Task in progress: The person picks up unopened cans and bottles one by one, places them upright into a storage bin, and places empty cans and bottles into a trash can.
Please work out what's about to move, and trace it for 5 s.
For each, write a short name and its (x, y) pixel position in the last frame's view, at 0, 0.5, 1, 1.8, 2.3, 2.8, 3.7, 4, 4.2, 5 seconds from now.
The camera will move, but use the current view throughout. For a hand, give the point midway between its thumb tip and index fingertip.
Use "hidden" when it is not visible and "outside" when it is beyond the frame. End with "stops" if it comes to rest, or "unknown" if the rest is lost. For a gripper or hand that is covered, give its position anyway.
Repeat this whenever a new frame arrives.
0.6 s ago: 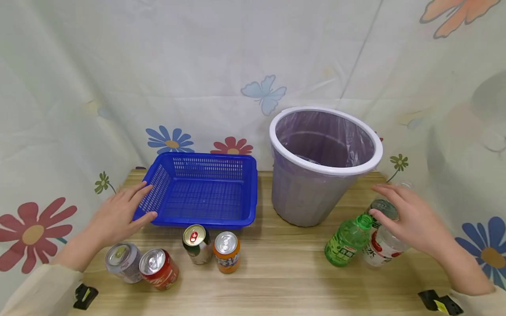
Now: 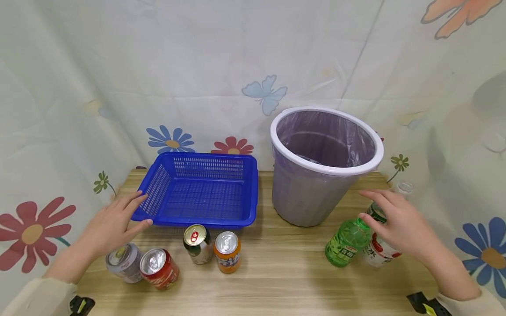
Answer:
left hand: (158, 207) (152, 213) (145, 217) (136, 231) (141, 239) (143, 241) (146, 246) stops
right hand: (360, 203) (347, 207) (331, 208) (306, 205) (294, 205) (286, 203) (276, 197) (271, 195) (269, 195) (263, 193)

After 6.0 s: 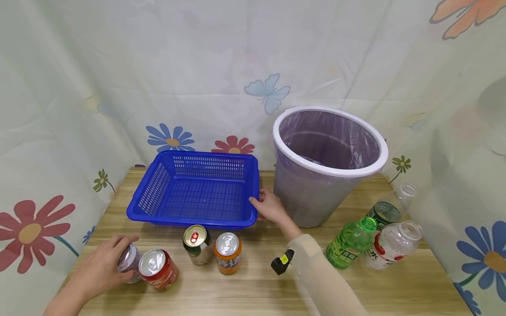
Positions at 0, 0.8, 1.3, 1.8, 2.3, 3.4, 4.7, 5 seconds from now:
silver drink can: (130, 263) (130, 264) (130, 264) (130, 264) (130, 261) (125, 247) (124, 223) (127, 216)
left hand: (146, 252) (145, 256) (145, 257) (145, 256) (143, 254) (137, 242) (135, 217) (137, 212)

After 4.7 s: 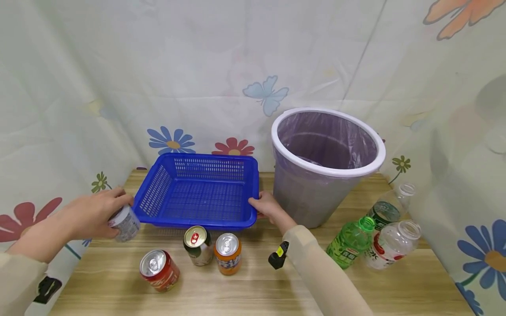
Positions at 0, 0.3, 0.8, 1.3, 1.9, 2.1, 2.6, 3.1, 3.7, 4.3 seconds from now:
silver drink can: (125, 224) (128, 217) (136, 210) (146, 204) (158, 199) (161, 199) (164, 197) (169, 199) stops
left hand: (136, 218) (139, 213) (146, 204) (155, 197) (169, 193) (171, 193) (175, 191) (180, 193) stops

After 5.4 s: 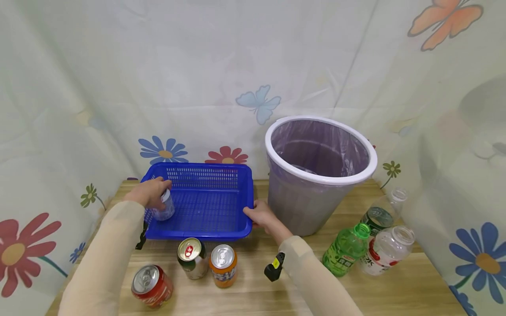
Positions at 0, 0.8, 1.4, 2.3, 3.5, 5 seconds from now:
silver drink can: (163, 205) (166, 196) (168, 195) (169, 191) (171, 186) (171, 186)
left hand: (175, 198) (176, 191) (178, 189) (179, 183) (181, 177) (182, 175)

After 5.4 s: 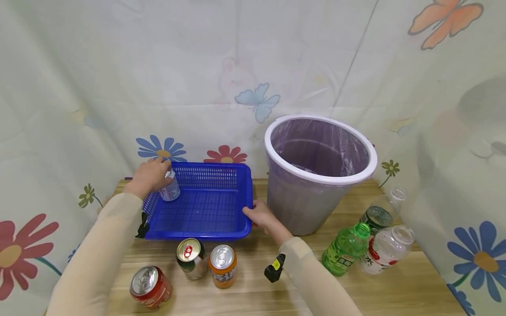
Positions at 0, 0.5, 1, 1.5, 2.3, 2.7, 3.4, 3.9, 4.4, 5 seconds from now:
left hand: (177, 175) (180, 177) (189, 184) (188, 198) (177, 210) (177, 224) (171, 239) (171, 256) (175, 271) (172, 279)

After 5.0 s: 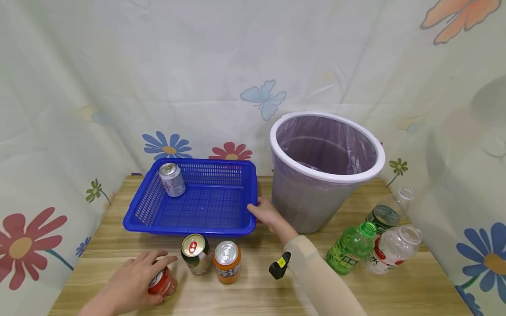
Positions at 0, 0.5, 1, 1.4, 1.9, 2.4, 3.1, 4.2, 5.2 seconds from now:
red drink can: (160, 282) (160, 282) (161, 282) (161, 282) (161, 282) (162, 282) (162, 278) (161, 270) (158, 254)
left hand: (178, 274) (176, 276) (174, 279) (175, 279) (176, 279) (175, 278) (175, 273) (172, 266) (170, 252)

